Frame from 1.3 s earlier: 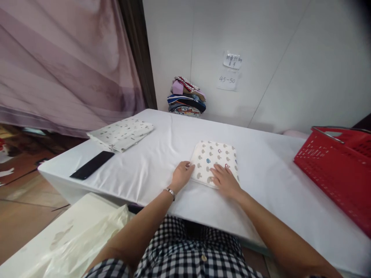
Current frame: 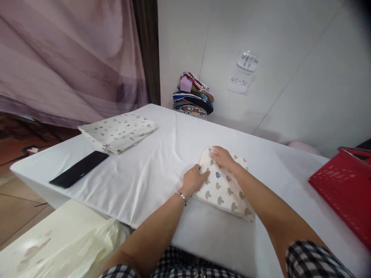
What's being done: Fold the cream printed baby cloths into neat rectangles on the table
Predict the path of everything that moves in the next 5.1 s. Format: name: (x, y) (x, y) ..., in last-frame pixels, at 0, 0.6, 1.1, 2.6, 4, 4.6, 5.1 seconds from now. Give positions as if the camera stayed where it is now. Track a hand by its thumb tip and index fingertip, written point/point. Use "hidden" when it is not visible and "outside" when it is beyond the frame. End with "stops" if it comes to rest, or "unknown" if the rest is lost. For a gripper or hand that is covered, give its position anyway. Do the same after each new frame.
left hand: (208, 172)/(201, 170) (208, 173)/(201, 170) (206, 173)/(202, 173) (205, 172)/(201, 176) (202, 175)/(198, 176) (198, 187)/(194, 192) (207, 172)/(200, 172)
right hand: (212, 154)/(210, 149) (210, 153)/(209, 151) (210, 151)/(210, 151) (211, 148)/(210, 149) (206, 182)/(204, 173) (202, 206)/(199, 188) (202, 206)/(198, 188)

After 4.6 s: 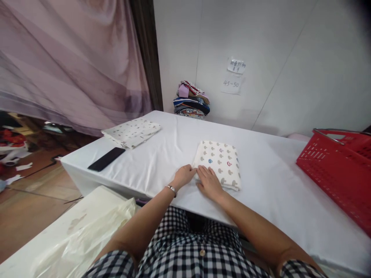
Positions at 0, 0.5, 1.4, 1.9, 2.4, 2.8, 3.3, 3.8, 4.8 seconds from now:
left hand: (195, 169)/(192, 174) (202, 158)/(197, 159) (203, 147)/(197, 150) (203, 144)/(199, 147) (201, 145)/(199, 145) (209, 157)/(209, 151) (202, 159)/(204, 154) (199, 169)/(197, 164) (199, 178)/(202, 179)
right hand: (199, 182)/(196, 169) (198, 181)/(194, 169) (196, 186)/(192, 173) (194, 185)/(192, 173) (195, 185)/(191, 172) (196, 185)/(192, 171) (221, 187)/(217, 177) (242, 175)/(241, 171) (221, 187)/(217, 178)

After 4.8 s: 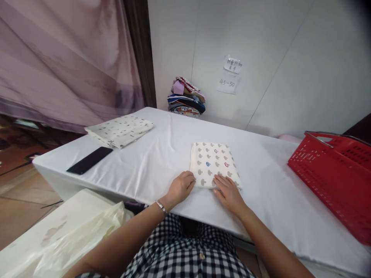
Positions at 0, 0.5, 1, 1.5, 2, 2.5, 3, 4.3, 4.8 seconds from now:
left hand: (193, 182)/(197, 182) (191, 171)/(192, 172) (197, 158)/(193, 155) (197, 151)/(193, 150) (196, 148)/(193, 149) (196, 154)/(192, 150) (196, 163)/(189, 157) (189, 156)/(193, 153) (191, 163)/(197, 156)
right hand: (216, 190)/(212, 180) (200, 189)/(195, 179) (197, 190)/(192, 178) (195, 194)/(190, 181) (195, 195)/(190, 181) (195, 194)/(190, 181) (220, 184)/(218, 176) (207, 194)/(203, 187) (207, 194)/(203, 187)

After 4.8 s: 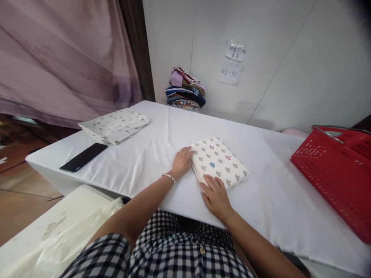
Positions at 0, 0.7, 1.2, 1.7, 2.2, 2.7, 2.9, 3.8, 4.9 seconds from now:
left hand: (188, 160)/(195, 152) (190, 158)/(192, 153) (192, 158)/(189, 151) (198, 170)/(199, 162) (197, 172)/(199, 168) (208, 174)/(210, 172) (210, 174)/(210, 172) (211, 173)/(210, 175) (210, 171)/(209, 174)
right hand: (204, 192)/(200, 185) (211, 203)/(204, 193) (220, 197)/(211, 191) (236, 189)/(230, 181) (231, 182)/(227, 179) (225, 178)/(221, 176) stops

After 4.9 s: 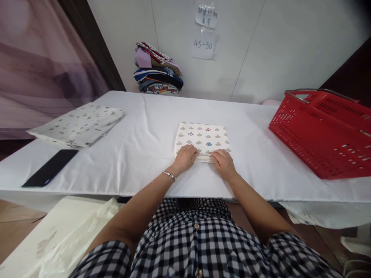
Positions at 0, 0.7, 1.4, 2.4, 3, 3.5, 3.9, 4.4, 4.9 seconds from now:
left hand: (197, 153)/(197, 156) (198, 155)/(197, 156) (198, 156)/(197, 157) (199, 154)/(197, 156) (191, 154)/(189, 157) (194, 144)/(194, 142) (194, 146)/(192, 138) (194, 146)/(192, 139) (195, 141)/(192, 135)
right hand: (214, 157)/(209, 155) (215, 157)/(210, 157) (212, 159)/(209, 156) (212, 160)/(210, 159) (212, 156)/(209, 158) (197, 163)/(196, 151) (213, 165)/(212, 154) (211, 149)/(211, 140) (210, 144)/(210, 138)

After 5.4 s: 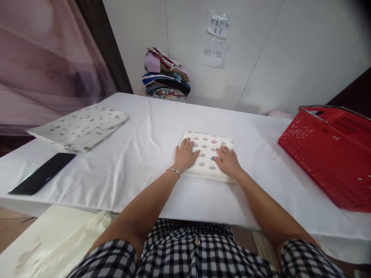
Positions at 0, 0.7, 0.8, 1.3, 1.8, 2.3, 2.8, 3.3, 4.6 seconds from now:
left hand: (199, 150)/(195, 143) (198, 150)/(194, 143) (197, 150)/(193, 142) (189, 151)/(183, 143) (181, 156)/(177, 149) (176, 162)/(177, 153) (183, 171)/(186, 165) (188, 171)/(190, 168) (189, 171)/(191, 168)
right hand: (215, 156)/(216, 149) (218, 151)/(219, 145) (220, 154)/(221, 146) (226, 164)/(228, 156) (225, 158)/(225, 151) (227, 164)/(224, 159) (204, 173)/(199, 170) stops

